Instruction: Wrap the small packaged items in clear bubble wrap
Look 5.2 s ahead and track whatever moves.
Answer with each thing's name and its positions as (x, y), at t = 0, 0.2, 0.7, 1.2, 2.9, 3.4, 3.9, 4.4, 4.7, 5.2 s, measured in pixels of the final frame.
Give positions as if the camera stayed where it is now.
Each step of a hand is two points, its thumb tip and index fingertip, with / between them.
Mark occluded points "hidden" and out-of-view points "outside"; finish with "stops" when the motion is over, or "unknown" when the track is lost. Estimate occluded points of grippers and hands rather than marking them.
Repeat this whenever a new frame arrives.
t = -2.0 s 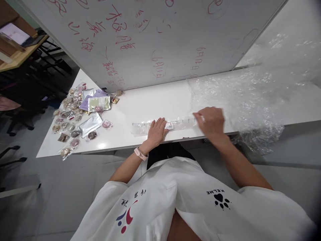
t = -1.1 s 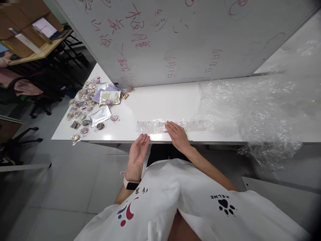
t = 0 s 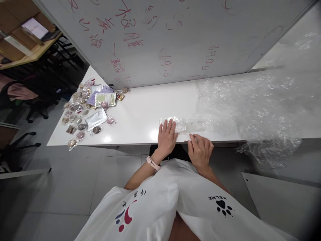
clear bubble wrap sheet: (180, 125) (181, 124) (172, 127) (169, 131) hidden hidden hidden hidden hidden hidden
clear bubble wrap sheet: hidden hidden hidden hidden hidden hidden hidden hidden (164, 110) (166, 120)
heap of clear bubble wrap: (253, 110) (253, 110) (253, 110) (253, 110) (253, 110) (253, 110) (230, 110) (217, 109) (175, 107) (178, 108)
left hand: (177, 133)/(176, 121) (177, 133)/(176, 121) (174, 134)/(175, 127) (165, 134)/(169, 124) (171, 128)/(173, 122) (171, 129)/(175, 124) (174, 129)/(176, 122) (193, 132)/(198, 117) (163, 120)/(165, 121) (150, 120)/(146, 115)
right hand: (189, 142)/(186, 134) (185, 138)/(186, 128) (172, 136)/(174, 122) (169, 135)/(166, 127) unknown

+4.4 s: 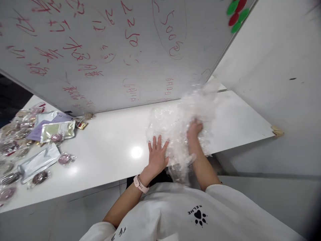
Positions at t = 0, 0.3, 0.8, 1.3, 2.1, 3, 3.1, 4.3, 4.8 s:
clear bubble wrap sheet: hidden (132, 140) (126, 158) (136, 175) (140, 151) (128, 153) (127, 160) (105, 162) (115, 158)
heap of clear bubble wrap: (183, 131) (147, 132) (151, 138) (150, 154) (183, 131) (197, 141) (202, 145) (188, 150) (188, 150)
left hand: (167, 156)/(169, 140) (135, 148)/(138, 148) (119, 152)/(114, 146) (126, 153)/(130, 149) (100, 168)/(103, 163) (81, 154)/(80, 156) (88, 160)/(80, 155) (62, 162)/(69, 156) (51, 175)/(50, 167)

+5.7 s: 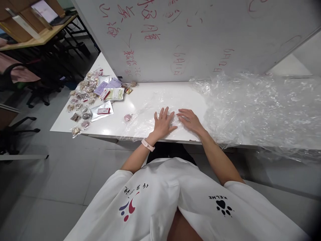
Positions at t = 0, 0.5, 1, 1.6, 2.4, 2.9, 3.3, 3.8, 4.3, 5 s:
clear bubble wrap sheet: (160, 116) (163, 118) (164, 114) (166, 114) (167, 113) (168, 119) (164, 119) (169, 118) (168, 117) (164, 120)
dark round item in clear packet: (102, 120) (102, 120) (102, 120) hidden hidden hidden (161, 122) hidden hidden hidden
left hand: (176, 125)/(174, 112) (142, 137)/(144, 137) (148, 112)/(152, 112) (164, 117)/(164, 117) (165, 118)/(167, 113) (164, 115)/(163, 115) (155, 127)/(157, 126) (168, 124)/(170, 118) (166, 127)/(168, 123) (161, 118)/(158, 121)
right hand: (179, 116)/(176, 114) (191, 131)/(189, 131) (184, 108)/(183, 111) (172, 117)/(169, 113) (170, 113)/(169, 109) (172, 115)/(174, 113) (166, 126)/(164, 119) (175, 128)/(171, 125) (171, 127)/(168, 118) (167, 113)/(168, 112)

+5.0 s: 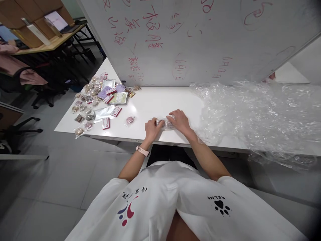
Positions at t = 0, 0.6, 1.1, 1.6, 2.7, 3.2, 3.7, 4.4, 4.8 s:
clear bubble wrap sheet: (165, 123) (166, 129) outside hidden (272, 81) stops
clear bubble wrap sheet: hidden hidden hidden hidden (174, 87) (179, 108) (182, 120) (176, 122) (176, 122)
pink round item in clear packet: (130, 120) (130, 120) (130, 120) (130, 120) (130, 120) (130, 120) (130, 120) (130, 119) (121, 113)
left hand: (162, 122)/(159, 124) (166, 129)/(165, 126) (160, 128)/(161, 125) (160, 127)/(162, 123) (163, 116)/(155, 104) unknown
right hand: (168, 117)/(169, 116) (166, 131)/(169, 134) outside (273, 61)/(273, 71) (172, 19)/(175, 34) unknown

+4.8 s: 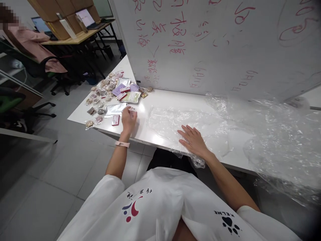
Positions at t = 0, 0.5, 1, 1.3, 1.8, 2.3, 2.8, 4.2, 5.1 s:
pink round item in clear packet: (132, 111) (141, 114) (152, 117) (160, 119) (196, 137) hidden hidden hidden (185, 132)
tan item in clear packet: (89, 124) (87, 121) (88, 109) hidden hidden hidden hidden hidden hidden
left hand: (133, 112)/(128, 107) (93, 119)/(91, 117) (96, 109)/(93, 105) (158, 118)/(162, 110) (185, 161)/(195, 139) (185, 134)/(186, 135) (189, 139)/(190, 130) (189, 115)/(192, 120) (177, 129)/(172, 123)
right hand: (180, 140)/(177, 131) (180, 139)/(177, 131) (180, 139)/(177, 131) (193, 133)/(190, 123) (214, 166)/(206, 169) (194, 134)/(188, 129) (196, 132)/(191, 130) (189, 117)/(186, 114) (205, 140)/(203, 133)

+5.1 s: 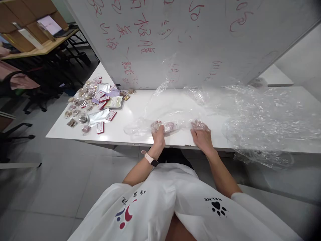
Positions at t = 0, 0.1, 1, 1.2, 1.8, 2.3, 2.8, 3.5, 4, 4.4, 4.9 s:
clear bubble wrap sheet: (168, 123) (170, 123) (168, 121) (167, 120) (163, 125) (161, 123) (162, 127) (176, 133) (315, 52) hidden hidden
left hand: (163, 126)/(158, 120) (167, 127)/(163, 122) (164, 134)/(169, 128) (164, 128)/(166, 128) (163, 131)/(161, 128) (164, 112)/(156, 103) (161, 128)/(160, 130) (180, 135)/(170, 130) (167, 130)/(169, 127) stops
right hand: (189, 130)/(187, 125) (185, 133)/(186, 125) (172, 136)/(169, 132) (172, 129)/(169, 128) (167, 134)/(167, 131) (165, 123)/(174, 125) (167, 123)/(171, 126) (179, 135)/(180, 130) (309, 63)/(311, 65) unknown

